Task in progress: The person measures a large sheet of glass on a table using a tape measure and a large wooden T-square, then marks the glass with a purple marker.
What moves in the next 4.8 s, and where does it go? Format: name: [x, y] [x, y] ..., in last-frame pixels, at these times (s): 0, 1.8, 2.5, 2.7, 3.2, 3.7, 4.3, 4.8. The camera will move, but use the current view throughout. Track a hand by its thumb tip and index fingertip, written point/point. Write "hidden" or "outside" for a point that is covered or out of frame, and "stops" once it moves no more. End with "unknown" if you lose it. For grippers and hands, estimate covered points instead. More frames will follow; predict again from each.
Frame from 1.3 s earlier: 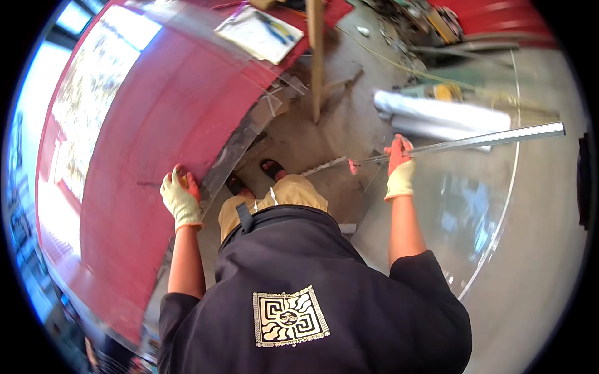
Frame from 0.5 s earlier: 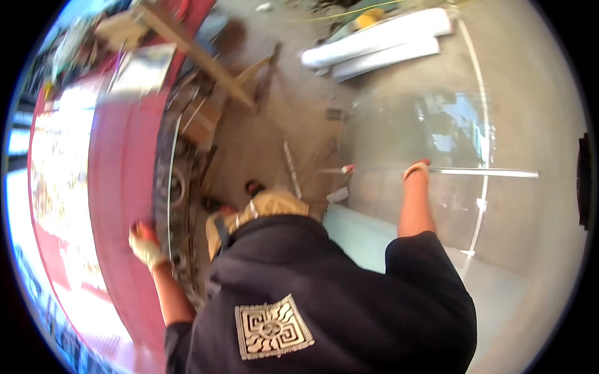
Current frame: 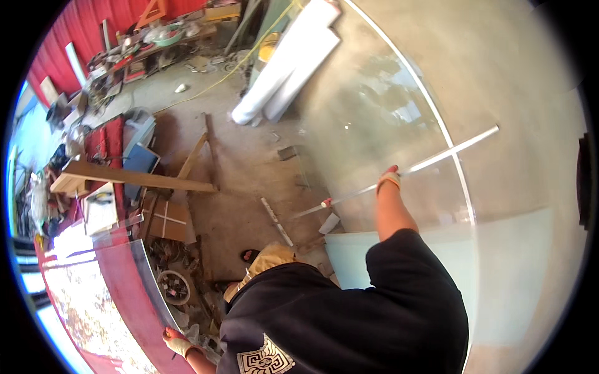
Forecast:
long metal T-shaped glass cutter: [379, 185] hidden hidden [310, 211] stops
yellow tape measure: hidden outside [214, 373] [223, 331] [237, 292] [246, 271] [208, 266] [194, 247]
left hand: [166, 327]/[165, 330] outside outside outside [155, 349]/[157, 338] [120, 300]/[126, 292] [124, 295]/[117, 296] [126, 298]/[118, 299]
right hand: [384, 173]/[379, 174] outside [226, 373]/[201, 370] [236, 316]/[228, 311] [233, 278]/[243, 279] [248, 249]/[258, 249] [189, 259]/[198, 264] [174, 241]/[183, 246]

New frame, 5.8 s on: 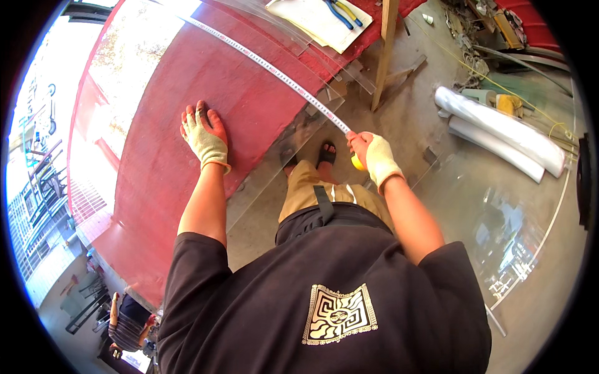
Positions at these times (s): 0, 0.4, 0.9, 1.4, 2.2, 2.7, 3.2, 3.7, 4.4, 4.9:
yellow tape measure: [358, 162] [367, 175] [371, 185] [374, 186] [382, 188] [386, 189] [376, 180] [342, 143] [335, 143] [337, 143]
right hand: [350, 135]/[353, 149] [362, 148]/[362, 161] [366, 161]/[363, 170] [369, 162]/[367, 170] [377, 165]/[377, 174] [380, 165]/[379, 174] [367, 153]/[366, 163] [328, 117]/[331, 130] stops

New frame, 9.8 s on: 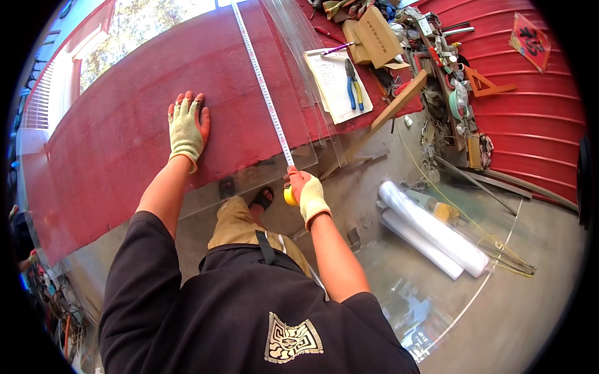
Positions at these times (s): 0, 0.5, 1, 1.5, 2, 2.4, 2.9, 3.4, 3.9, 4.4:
long metal T-shaped glass cutter: hidden hidden hidden hidden hidden hidden [348, 323] [344, 321] [361, 298] [387, 272]
yellow tape measure: [290, 195] [259, 213] [247, 241] [259, 195] [265, 126] [276, 118] stops
left hand: [203, 110]/[200, 95] [205, 89]/[236, 88] [217, 123]/[234, 122] [229, 197]/[238, 195] [215, 199]/[221, 197] [227, 193]/[232, 193] [230, 192]/[232, 189] [257, 222]/[255, 220] [236, 241]/[236, 239] [238, 242]/[238, 234]
right hand: [291, 167]/[285, 179] [259, 178]/[248, 188] [248, 206]/[238, 211] [262, 160]/[263, 167] [267, 111]/[279, 103] [299, 209]/[303, 202] [322, 317]/[311, 319] [365, 335]/[356, 333] [361, 286]/[353, 284] [358, 274]/[353, 270]

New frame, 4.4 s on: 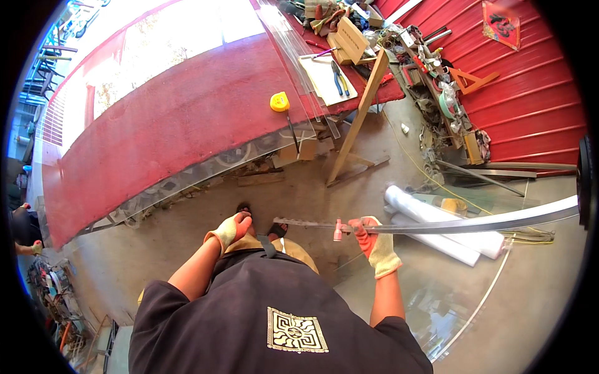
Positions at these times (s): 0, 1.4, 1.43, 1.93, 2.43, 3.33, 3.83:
long metal T-shaped glass cutter: [393, 229] [312, 195] [312, 195] [315, 192] [322, 195] [225, 229] [145, 248]
left hand: [248, 220]/[248, 216] [234, 275]/[226, 269] [235, 277]/[226, 271] [240, 274]/[231, 268] [256, 272]/[245, 269] [201, 296]/[192, 290] [163, 315]/[157, 311]
right hand: [363, 224]/[358, 224] [413, 110]/[379, 122] [413, 110]/[379, 121] [413, 105]/[376, 114] [402, 124]/[372, 130] [237, 207]/[226, 198] [127, 236]/[131, 239]

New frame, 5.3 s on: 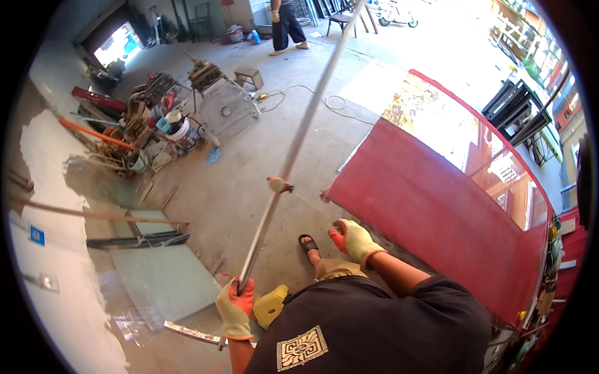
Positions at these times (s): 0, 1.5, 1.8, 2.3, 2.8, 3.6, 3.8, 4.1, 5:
long metal T-shaped glass cutter: [279, 190] [221, 75] [240, 57] [305, 48] [362, 66] [414, 96] [414, 99] [413, 104] [420, 109]
left hand: [242, 284]/[241, 279] [190, 117]/[190, 120] [208, 92]/[208, 94] [261, 71]/[262, 71] [310, 71]/[308, 73] [360, 86]/[357, 88] [361, 88]/[359, 89] [361, 91]/[359, 91] [367, 95]/[364, 95]
right hand: [332, 232]/[336, 225] [321, 169]/[341, 171] [311, 161]/[330, 163] [292, 159]/[290, 172] [298, 173]/[294, 174] [293, 182]/[296, 181] [293, 180]/[298, 174] [294, 176]/[294, 163] [301, 181]/[302, 168]

